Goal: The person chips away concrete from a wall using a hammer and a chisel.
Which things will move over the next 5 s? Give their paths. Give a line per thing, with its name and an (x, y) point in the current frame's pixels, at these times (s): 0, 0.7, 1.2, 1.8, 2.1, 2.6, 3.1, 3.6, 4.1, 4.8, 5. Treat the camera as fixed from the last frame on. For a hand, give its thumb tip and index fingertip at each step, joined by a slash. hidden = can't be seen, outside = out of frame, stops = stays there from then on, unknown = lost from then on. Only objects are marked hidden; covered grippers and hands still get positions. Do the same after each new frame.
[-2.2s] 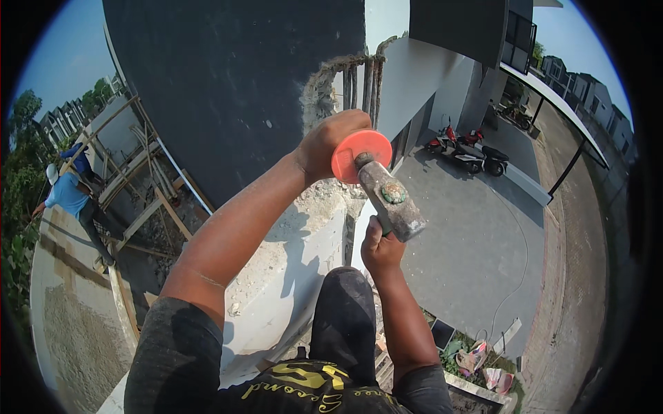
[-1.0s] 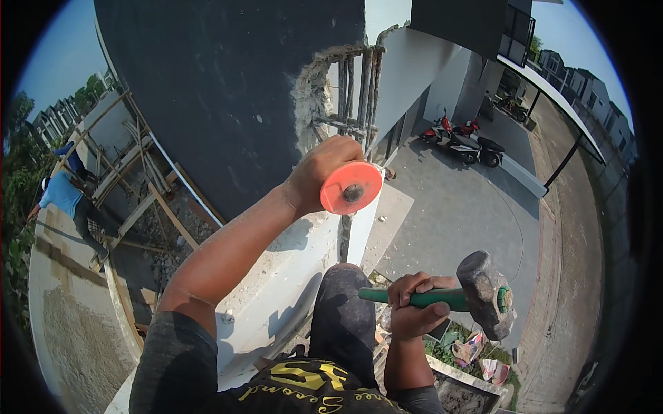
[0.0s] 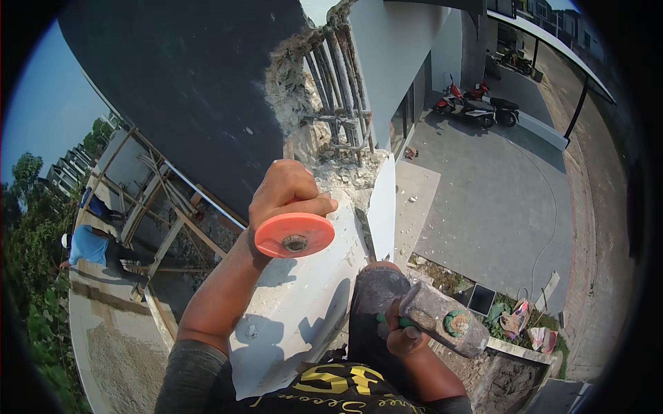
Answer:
green-handled sledgehammer: (437, 321) (452, 360) (466, 356) (468, 336) (473, 358) (465, 361) (381, 286) (342, 246) (360, 263) (347, 220) (354, 211)
steel chisel with orange hand guard: (294, 235) (264, 294) (260, 319) (264, 321) (317, 272) (347, 184) (332, 182) (314, 167) (324, 172) (320, 166) (324, 158)
left hand: (330, 211)/(331, 204) (280, 291)/(289, 272) (282, 304)/(276, 286) (284, 314)/(286, 306) (339, 303)/(334, 302) (361, 173)/(353, 172) (346, 167)/(340, 168) (335, 160)/(330, 155) (337, 164)/(331, 159) (335, 157)/(330, 153) (337, 152)/(332, 147)
right hand: (410, 331)/(400, 310) (405, 354)/(425, 334) (424, 350)/(427, 340) (434, 337)/(439, 329) (439, 342)/(443, 333) (440, 352)/(440, 325) (355, 249)/(370, 246) (344, 244)/(365, 239) (349, 238)/(376, 231) (357, 226)/(384, 221) (359, 228)/(387, 222)

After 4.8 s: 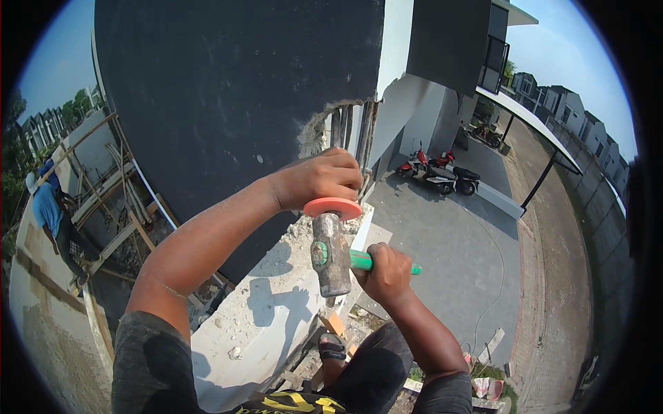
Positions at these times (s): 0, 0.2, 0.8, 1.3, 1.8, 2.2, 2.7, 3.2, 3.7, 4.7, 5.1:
green-handled sledgehammer: (342, 257) (350, 250) (358, 239) (342, 319) (328, 323) (357, 307) (313, 267) (334, 224) (324, 268) (379, 260) (426, 219)
steel chisel with orange hand guard: (333, 207) (337, 201) (329, 197) (330, 200) (324, 195) (326, 191) (313, 188) (308, 181) (311, 209) (222, 318) (223, 345)
left hand: (346, 203)/(344, 198) (348, 198)/(347, 194) (345, 198)/(345, 195) (341, 193)/(341, 189) (331, 194)/(338, 186) (333, 191)/(334, 184) (321, 189)/(327, 182) (318, 175)/(326, 171) (319, 202)/(326, 200) (254, 309)/(259, 304) (236, 347)/(248, 329)
right hand: (350, 263)/(374, 261) (352, 265)/(377, 262) (364, 250)/(384, 244) (355, 265)/(378, 258) (351, 268)/(377, 264) (376, 249)/(397, 242) (353, 249)/(374, 245) (353, 239)/(376, 239) (350, 281)/(374, 272) (370, 261)/(356, 277) (412, 227)/(382, 237)

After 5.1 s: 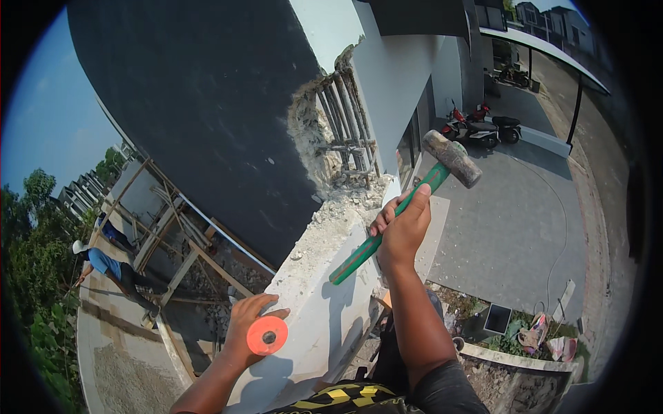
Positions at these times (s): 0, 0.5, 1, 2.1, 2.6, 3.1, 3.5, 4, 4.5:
green-handled sledgehammer: (438, 174) (422, 124) (374, 111) (322, 280) (305, 279) (304, 274) (298, 277) (293, 279) (288, 281)
steel chisel with orange hand guard: (266, 334) (246, 359) (254, 364) (264, 379) (269, 379) (245, 355) (239, 354) (230, 350) (232, 352)
left hand: (280, 335)/(288, 316) (259, 358)/(253, 335) (262, 361)/(252, 342) (266, 368)/(262, 356) (278, 372)/(265, 361) (269, 356)/(266, 355) (266, 355)/(262, 351) (260, 356)/(252, 354) (266, 360)/(258, 354)
right hand: (426, 186)/(398, 204) (363, 120)/(340, 145) (351, 127)/(334, 157) (328, 287)/(356, 273) (300, 284)/(331, 259) (302, 289)/(298, 255) (292, 286)/(292, 255) (282, 287)/(275, 255) (284, 291)/(277, 258)

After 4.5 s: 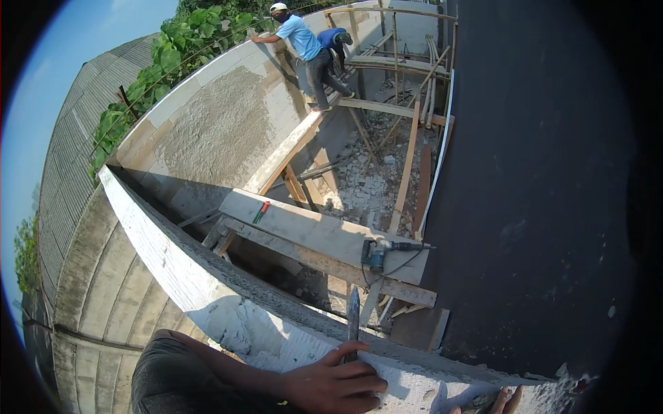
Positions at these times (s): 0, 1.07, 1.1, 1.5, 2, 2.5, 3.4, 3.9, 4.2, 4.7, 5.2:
left hand: (361, 413)/(368, 403) outside/(366, 406) outside/(366, 405) (353, 396)/(352, 399) (354, 397)/(358, 398) (363, 408)/(372, 401) outside/(370, 405) (372, 409)/(376, 401) outside/(370, 404) stops
right hand: (465, 395)/(510, 376) (459, 404)/(505, 387) (458, 404)/(504, 388) (445, 398)/(492, 386) (444, 398)/(492, 386) (452, 397)/(506, 380) (460, 403)/(511, 385) unknown

